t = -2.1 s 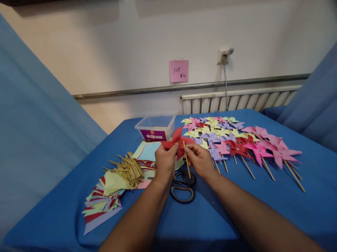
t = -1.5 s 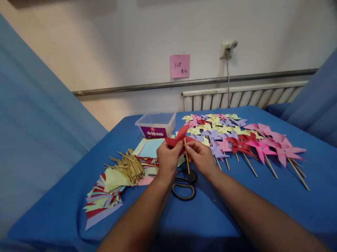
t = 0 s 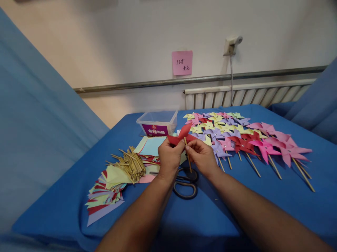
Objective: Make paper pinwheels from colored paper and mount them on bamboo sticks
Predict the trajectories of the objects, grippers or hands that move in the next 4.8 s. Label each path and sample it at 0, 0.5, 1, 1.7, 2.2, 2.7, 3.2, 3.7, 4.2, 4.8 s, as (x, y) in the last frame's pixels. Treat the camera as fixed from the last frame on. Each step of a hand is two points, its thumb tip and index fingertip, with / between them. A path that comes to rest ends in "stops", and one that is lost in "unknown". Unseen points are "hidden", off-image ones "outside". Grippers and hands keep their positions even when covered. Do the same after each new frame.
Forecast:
red paper pinwheel on a bamboo stick: (182, 139) (182, 138) (183, 138) (183, 139) (182, 139) (183, 139) (184, 137) (183, 138) (187, 140) (191, 143)
left hand: (185, 139)/(182, 142) (185, 139)/(181, 142) (185, 140)/(182, 142) (185, 140)/(182, 143) (185, 140)/(182, 143) (185, 141)/(182, 144) (188, 141)/(182, 136) (189, 142)/(184, 138) (195, 144)/(189, 141) (196, 147)/(190, 142)
right hand: (185, 146)/(188, 149) (185, 145)/(188, 149) (185, 146)/(188, 150) (185, 146)/(189, 150) (184, 146)/(189, 150) (184, 146)/(190, 150) (185, 145)/(191, 150) (185, 147)/(192, 151) (196, 138)/(196, 135) (191, 141)/(197, 146)

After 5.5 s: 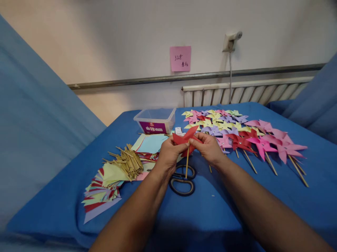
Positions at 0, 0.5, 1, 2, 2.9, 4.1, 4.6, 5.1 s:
red paper pinwheel on a bamboo stick: (187, 140) (186, 140) (185, 140) (177, 131) (180, 128) (186, 139) stops
left hand: (192, 143)/(186, 139) (191, 144)/(187, 140) (192, 144)/(186, 140) (180, 136)/(175, 133) (177, 132)/(175, 130) (185, 139)/(184, 136) (185, 138)/(183, 133) (188, 139)/(184, 135)
right hand: (189, 140)/(192, 143) (189, 140)/(191, 143) (188, 140)/(191, 143) (181, 145)/(185, 149) (183, 143)/(182, 149) (187, 141)/(189, 139) (197, 133)/(196, 129) (195, 136)/(192, 132)

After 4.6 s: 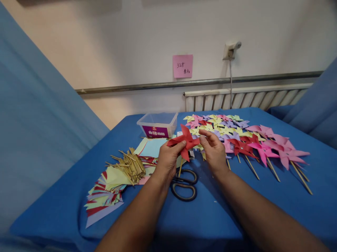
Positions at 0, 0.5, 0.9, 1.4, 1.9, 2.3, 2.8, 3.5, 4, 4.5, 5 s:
red paper pinwheel on a bamboo stick: (186, 142) (187, 143) (188, 145) (188, 144) (182, 142) (181, 140) (183, 141) (185, 143) (186, 142) (184, 143) (178, 138)
left hand: (188, 142)/(186, 138) (190, 144)/(186, 140) (192, 147)/(189, 146) (190, 145)/(188, 142) (182, 141)/(180, 138) (183, 141)/(180, 139) (182, 141)/(176, 138) (185, 144)/(183, 145) (187, 144)/(186, 143) (186, 144)/(185, 142) (180, 139)/(177, 138)
right hand: (200, 138)/(198, 133) (197, 141)/(195, 137) (197, 146)/(188, 139) (194, 146)/(194, 137) (184, 150)/(195, 142) (183, 153)/(188, 150) (184, 151)/(188, 156) (183, 152)/(190, 139) (185, 150)/(189, 141) (184, 151)/(188, 142) (185, 148)/(187, 148)

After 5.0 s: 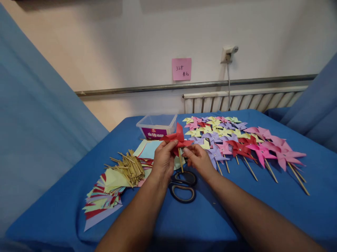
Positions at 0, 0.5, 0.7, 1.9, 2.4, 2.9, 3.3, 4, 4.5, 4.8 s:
red paper pinwheel on a bamboo stick: (177, 140) (179, 140) (178, 140) (206, 144) (237, 148) (234, 149) stops
light blue paper square: (153, 150) (153, 150) (153, 150) (153, 150) (153, 150) (153, 150) (153, 150) (157, 146) (159, 144) (159, 138)
left hand: (179, 141)/(176, 140) (176, 138)/(177, 138) (179, 141)/(177, 138) (196, 145)/(195, 141) (195, 146)/(194, 142) (194, 145)/(192, 142) (187, 142)/(185, 139) (156, 136)/(153, 135) (165, 145)/(162, 148) (154, 134)/(153, 135)
right hand: (184, 150)/(186, 150) (178, 158)/(183, 160) (178, 159)/(182, 161) (202, 159)/(205, 164) (236, 165)/(239, 173) (233, 165)/(238, 172) (241, 161)/(242, 170) (180, 156)/(178, 155) (180, 155)/(177, 154) (180, 153)/(177, 153)

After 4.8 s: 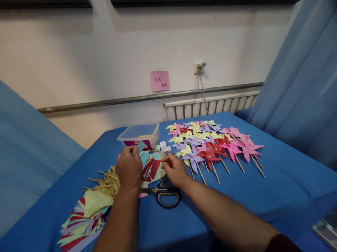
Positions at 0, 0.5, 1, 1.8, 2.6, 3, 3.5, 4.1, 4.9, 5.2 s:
light blue paper square: (141, 153) (159, 153) (166, 150) (161, 151) (156, 152) (159, 151) (160, 152) (162, 152) (163, 152) (165, 157)
left hand: (137, 149)/(136, 150) (147, 148)/(146, 150) (160, 152)/(159, 151) (162, 152)/(162, 151) (159, 152)/(157, 151) (161, 153)/(160, 150) (162, 153)/(163, 152) (167, 158)/(167, 155) stops
right hand: (164, 164)/(162, 164) (169, 151)/(172, 147) (175, 149)/(175, 153) (169, 154)/(173, 157) (166, 165)/(161, 155) (163, 164)/(161, 162) (167, 159)/(167, 162) (170, 156)/(170, 159) (169, 157)/(171, 156) (176, 150)/(184, 136)

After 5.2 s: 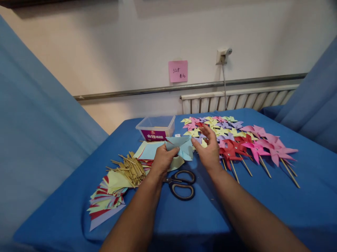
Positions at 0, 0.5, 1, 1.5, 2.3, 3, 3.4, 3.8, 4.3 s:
light blue paper square: (180, 147) (184, 155) (186, 146) (183, 147) (175, 144) (177, 144) (178, 145) (179, 145) (181, 148)
left hand: (181, 149)/(180, 145) (184, 158)/(185, 149) (185, 148)/(183, 149) (185, 149)/(181, 151) (177, 146)/(176, 145) (182, 147)/(181, 149) (183, 148)/(181, 152) (183, 149)/(181, 154) (183, 151)/(181, 152)
right hand: (193, 141)/(202, 127) (185, 155)/(184, 141) (188, 145)/(191, 139) (185, 147)/(189, 141) (180, 155)/(178, 153) (185, 149)/(186, 153) (185, 150)/(187, 154) (185, 150)/(187, 154) (188, 144)/(193, 136)

